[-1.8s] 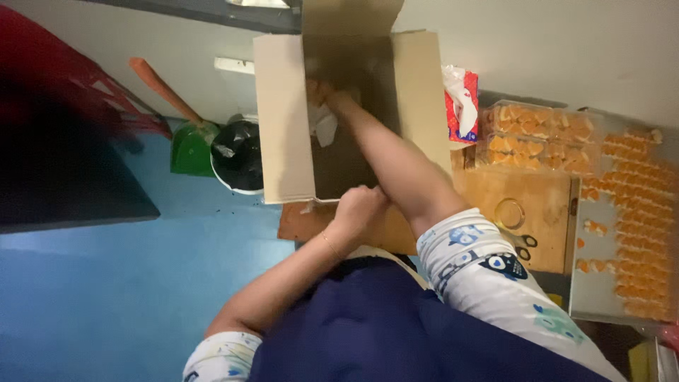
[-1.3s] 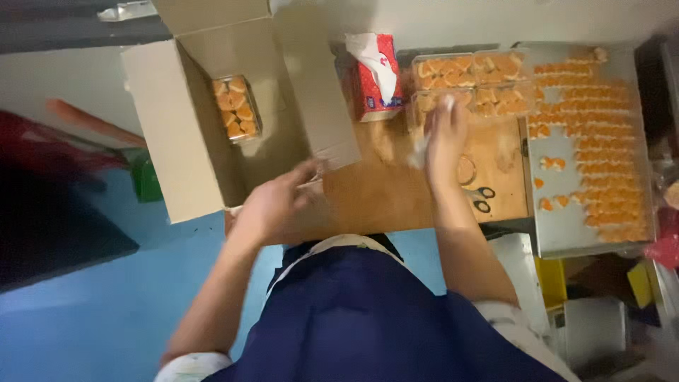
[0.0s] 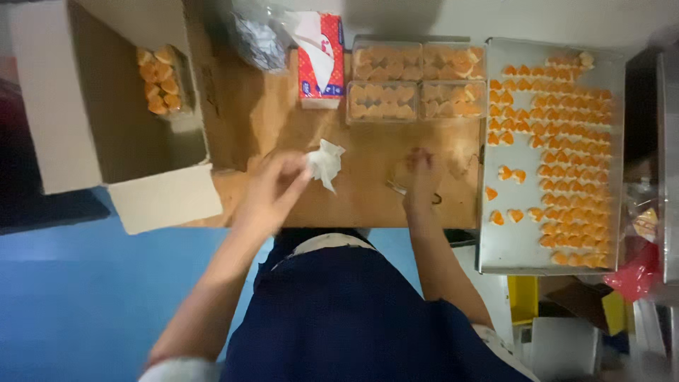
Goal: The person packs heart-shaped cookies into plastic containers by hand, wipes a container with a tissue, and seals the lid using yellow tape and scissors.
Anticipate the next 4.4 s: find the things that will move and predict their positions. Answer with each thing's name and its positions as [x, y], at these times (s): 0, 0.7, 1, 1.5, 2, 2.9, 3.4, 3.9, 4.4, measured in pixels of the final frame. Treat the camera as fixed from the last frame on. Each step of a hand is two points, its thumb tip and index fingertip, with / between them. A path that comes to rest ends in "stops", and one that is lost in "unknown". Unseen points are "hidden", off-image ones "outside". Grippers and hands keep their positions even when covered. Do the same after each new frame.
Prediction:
white tissue: [326, 162] [332, 163] [332, 163] [332, 163] [327, 170] [393, 183] [370, 189] [348, 182] [344, 181]
clear plastic cookie container: [383, 100] [379, 111] [380, 183] [368, 200] [367, 196] [373, 207] [347, 201] [374, 197] [371, 194]
left hand: [310, 171]/[305, 168] [355, 120]/[346, 112] [358, 187]/[345, 177] [351, 205]/[338, 198] [326, 191]/[301, 189] [350, 187]/[345, 183] [344, 230]/[325, 181] [350, 212]/[344, 184] [344, 208]/[340, 181]
right hand: [415, 158]/[413, 153] [404, 126]/[402, 126] [408, 191]/[397, 192] [389, 213]/[387, 210] [400, 202]/[400, 198] [398, 197]/[397, 191] [351, 191]/[372, 174] [327, 188]/[346, 183] [321, 187]/[336, 182]

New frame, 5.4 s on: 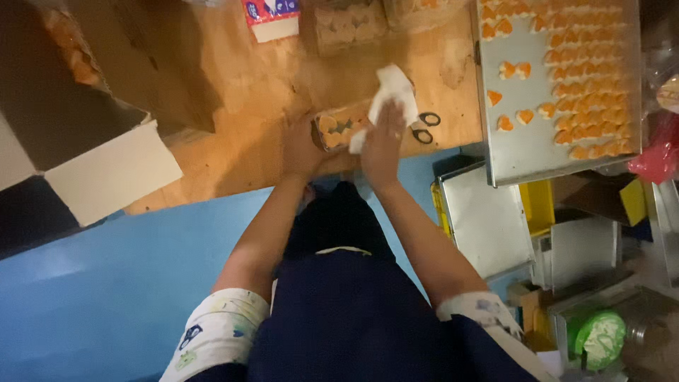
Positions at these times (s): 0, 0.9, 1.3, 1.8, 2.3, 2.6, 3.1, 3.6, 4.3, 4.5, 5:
white tissue: [390, 98] [404, 95] [385, 164] [392, 161] [455, 81] stops
clear plastic cookie container: [348, 126] [355, 121] [351, 112] stops
yellow tape roll: [397, 85] [397, 85] [397, 85] [397, 85] [397, 85] [397, 85] [444, 82] [481, 123] [504, 145] [473, 150] [442, 140]
left hand: [349, 144]/[325, 114] [352, 150]/[319, 109] [400, 165]/[403, 147] [404, 166]/[399, 161] [358, 156]/[360, 138] [334, 153]/[333, 139] [398, 131]/[402, 107] [464, 151]/[464, 130] [479, 168]/[480, 161] [462, 147]/[459, 141] [429, 144]/[433, 136]
right hand: [372, 126]/[388, 104] [424, 126]/[428, 108] [407, 120]/[393, 129] [410, 152]/[398, 143] [480, 63]/[473, 68] [406, 102]/[418, 99] [450, 114]/[454, 95] [474, 148]/[473, 153] [516, 139]/[536, 79] [479, 126]/[474, 109] [448, 116]/[450, 107]

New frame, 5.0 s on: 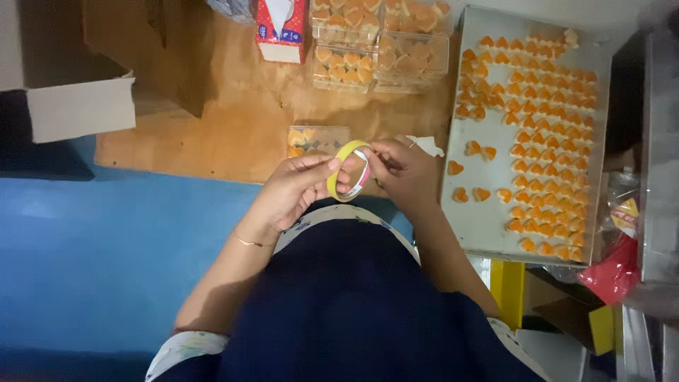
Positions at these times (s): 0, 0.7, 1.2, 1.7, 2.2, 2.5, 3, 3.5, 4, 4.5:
yellow tape roll: [349, 171] [359, 170] [353, 175] [340, 176] [332, 170] [317, 188] [243, 205] [188, 211] [164, 208] [187, 196]
left hand: [338, 170]/[348, 167] [343, 178]/[355, 188] [329, 188]/[350, 185] [319, 186]/[342, 164] [321, 183]/[341, 170] [310, 200]/[322, 200] [232, 223]/[244, 222] [145, 233]/[164, 233] [134, 219]/[150, 217] [147, 210]/[163, 210]
right hand: [367, 156]/[369, 148] [376, 163]/[377, 154] [376, 171]/[379, 158] [358, 169]/[358, 163] [337, 176]/[338, 158] [325, 190]/[311, 184] [254, 186]/[263, 205] [217, 187]/[220, 206] [181, 209]/[201, 213] [217, 184]/[218, 199]

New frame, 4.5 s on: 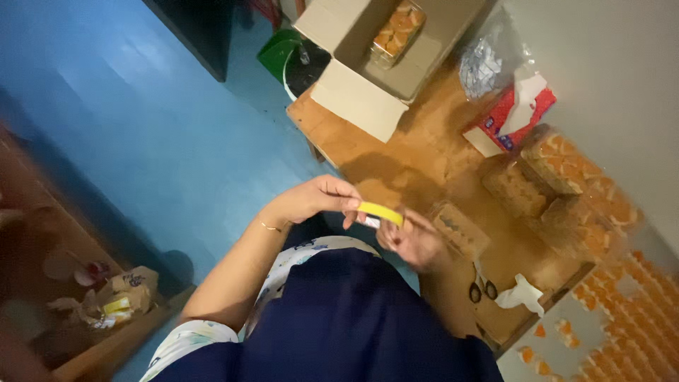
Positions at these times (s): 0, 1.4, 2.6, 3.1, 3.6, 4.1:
yellow tape roll: [380, 215] [409, 210] [401, 211] [400, 213] [387, 204] [408, 207]
left hand: [360, 212]/[367, 218] [389, 213]/[398, 217] [394, 224]/[404, 231] [396, 224]/[398, 230] [380, 213]/[383, 200] [387, 212]/[387, 205]
right hand: [404, 223]/[390, 230] [433, 205]/[427, 220] [426, 213]/[419, 228] [419, 216]/[414, 226] [417, 210]/[410, 221] [419, 221]/[415, 232]

